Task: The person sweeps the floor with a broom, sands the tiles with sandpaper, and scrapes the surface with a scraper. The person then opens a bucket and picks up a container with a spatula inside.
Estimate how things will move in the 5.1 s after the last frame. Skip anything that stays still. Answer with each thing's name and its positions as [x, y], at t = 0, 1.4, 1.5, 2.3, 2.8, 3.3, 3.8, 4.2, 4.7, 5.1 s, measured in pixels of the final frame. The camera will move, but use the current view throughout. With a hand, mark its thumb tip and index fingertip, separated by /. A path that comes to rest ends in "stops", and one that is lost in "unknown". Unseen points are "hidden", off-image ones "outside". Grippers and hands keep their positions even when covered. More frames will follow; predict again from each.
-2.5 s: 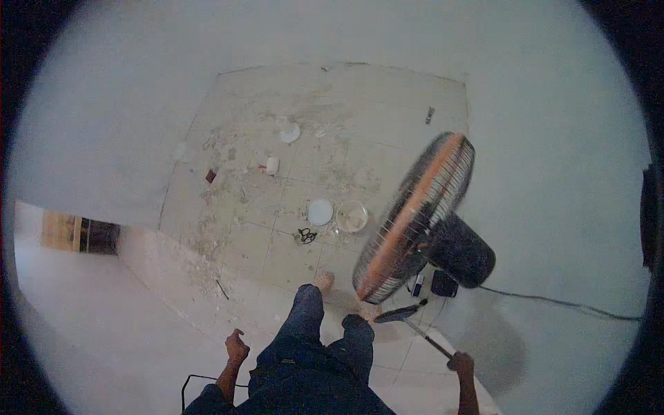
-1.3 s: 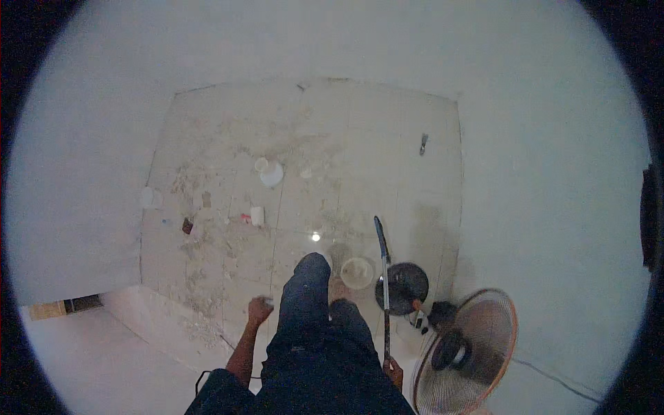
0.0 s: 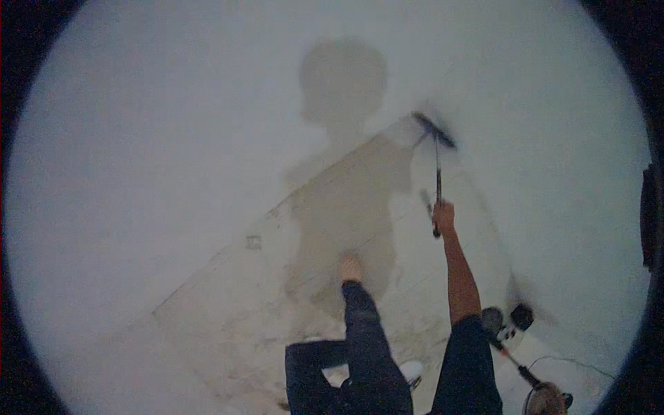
broom with blue head: [438, 171] [299, 263] [298, 268] [248, 323] [187, 315] [145, 314] [153, 322] [152, 336] [162, 342] [144, 338]
left hand: outside [209, 358]/[212, 357] [209, 358]/[211, 356] [212, 393]/[211, 390] [204, 375]/[204, 374] [159, 346]/[160, 345] [155, 357]/[155, 356] [151, 370]/[152, 369] [136, 340]/[137, 338] [147, 372]/[149, 369]
right hand: [411, 212]/[411, 215] [330, 320]/[334, 307] [331, 330]/[337, 316] [293, 377]/[304, 372] [214, 315]/[218, 308] [154, 315]/[155, 310] [164, 340]/[165, 334] [167, 358]/[169, 352] [179, 371]/[180, 364] [164, 362]/[162, 354]

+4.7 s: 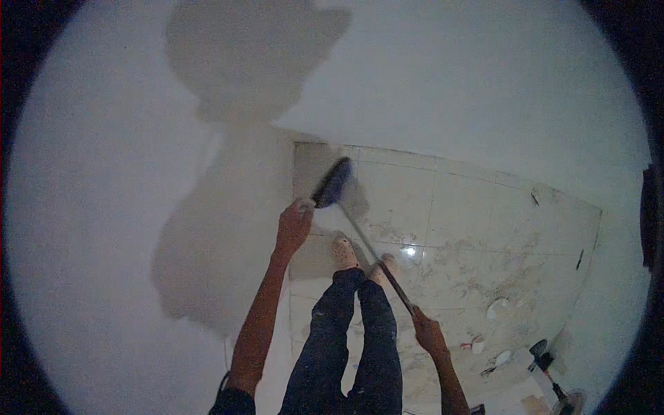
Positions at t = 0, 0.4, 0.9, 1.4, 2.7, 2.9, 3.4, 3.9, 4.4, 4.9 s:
broom with blue head: [368, 245] [350, 221] [367, 210] [373, 223] [346, 222] [376, 229] [389, 222] [361, 259] [359, 233] [365, 235]
left hand: [312, 211]/[309, 206] [296, 295]/[293, 284] [328, 264]/[328, 247] [381, 253]/[381, 244] [352, 247]/[356, 240] [379, 254]/[383, 249] [388, 237]/[390, 234] [373, 291]/[381, 285] [373, 244]/[369, 241] [367, 248]/[366, 244]
right hand: [417, 319]/[418, 307] [403, 297]/[405, 280] [410, 279]/[413, 270] [380, 325]/[389, 300] [349, 315]/[358, 295] [372, 326]/[384, 307] [384, 316]/[395, 297] [400, 377]/[402, 363] [403, 293]/[405, 280] [405, 320]/[410, 311]

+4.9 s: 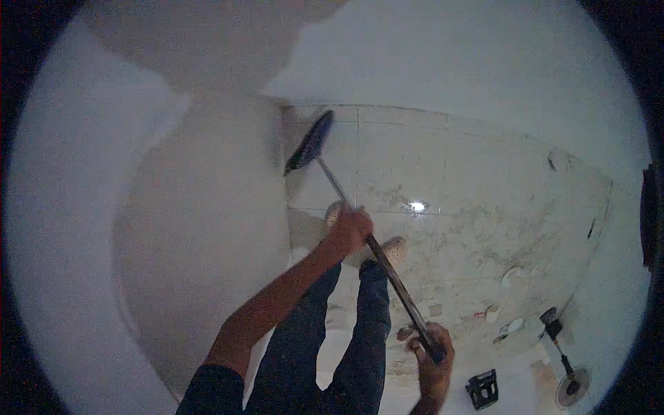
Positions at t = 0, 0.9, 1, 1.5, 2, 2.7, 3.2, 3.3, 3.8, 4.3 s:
broom with blue head: [361, 226] [370, 218] [397, 239] [392, 242] [445, 288] [399, 274] [443, 309] [421, 300] [470, 308] [406, 234]
left hand: [366, 237]/[364, 231] [361, 211]/[358, 207] [383, 234]/[382, 229] [384, 242]/[384, 236] [435, 292]/[438, 286] [386, 261]/[388, 256] [428, 298]/[429, 291] [398, 272]/[400, 265] [461, 307]/[465, 300] [380, 224]/[385, 216]
right hand: [413, 342]/[420, 328] [417, 273]/[406, 271] [438, 300]/[431, 295] [440, 317]/[437, 308] [465, 361]/[464, 353] [428, 337]/[431, 335] [453, 376]/[455, 369] [442, 355]/[444, 345] [484, 370]/[480, 368] [441, 300]/[443, 297]

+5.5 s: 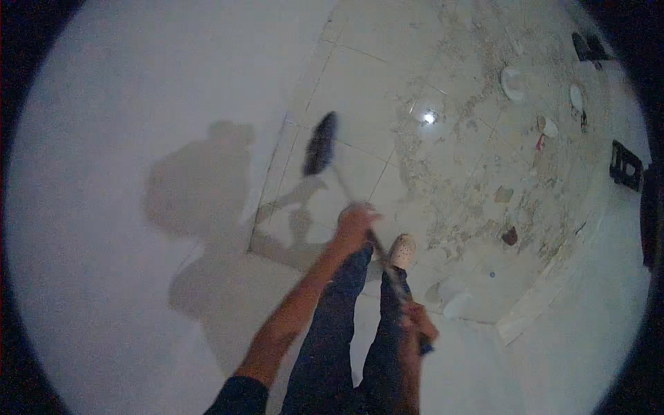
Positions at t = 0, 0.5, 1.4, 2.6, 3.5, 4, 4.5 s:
broom with blue head: [370, 232] [358, 215] [386, 159] [474, 114] [416, 22] [468, 80] [481, 79]
left hand: [369, 232]/[378, 219] [363, 215]/[371, 193] [393, 171]/[399, 159] [466, 130]/[468, 111] [413, 43]/[415, 40] [460, 99]/[470, 94] [468, 108]/[479, 95]
right hand: [400, 317]/[401, 315] [413, 312]/[413, 305] [471, 241]/[461, 238] [561, 219]/[558, 220] [501, 80]/[499, 80] [565, 170]/[567, 177] [559, 123]/[565, 136]

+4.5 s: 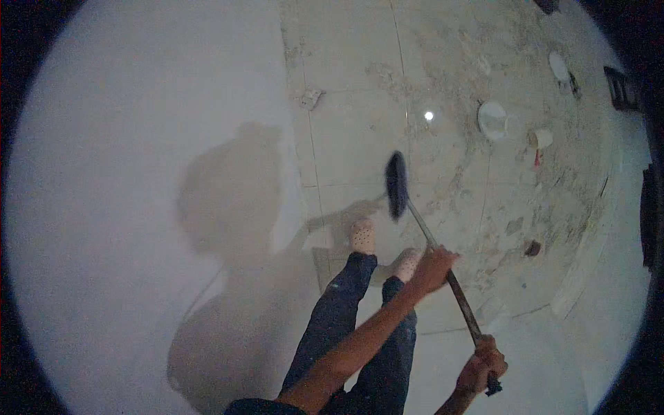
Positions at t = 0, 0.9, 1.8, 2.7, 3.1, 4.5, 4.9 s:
broom with blue head: [445, 268] [461, 230] [468, 204] [437, 82] [425, 51] [367, 41] [363, 55]
small flat rectangular scrap: [312, 99] [312, 99] [436, 90] [452, 100] stops
left hand: [444, 272]/[453, 252] [453, 237]/[461, 214] [466, 218]/[477, 194] [440, 111]/[443, 76] [410, 60]/[412, 39] [372, 66]/[373, 45] [370, 78]/[368, 56]
right hand: [482, 343]/[479, 357] [525, 310]/[523, 318] [535, 305]/[532, 317] [585, 146]/[582, 138] [555, 123]/[556, 116] [463, 53]/[463, 56] [457, 82]/[463, 90]

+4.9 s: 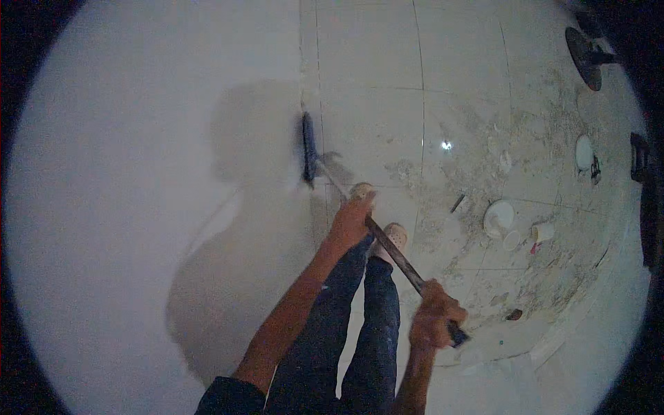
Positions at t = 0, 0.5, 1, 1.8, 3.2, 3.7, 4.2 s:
broom with blue head: [371, 224] [403, 247] [484, 293] [458, 303] [369, 168] [385, 163] [367, 164]
left hand: [377, 226]/[380, 198] [395, 238]/[403, 221] [488, 291]/[494, 273] [454, 293]/[461, 278] [369, 174]/[377, 152] [393, 168]/[400, 136] [380, 163]/[387, 144]
right hand: [435, 298]/[435, 309] [452, 317]/[442, 323] [523, 381]/[523, 379] [492, 383]/[489, 384] [449, 249]/[447, 249] [465, 248]/[468, 253] [446, 266]/[452, 273]

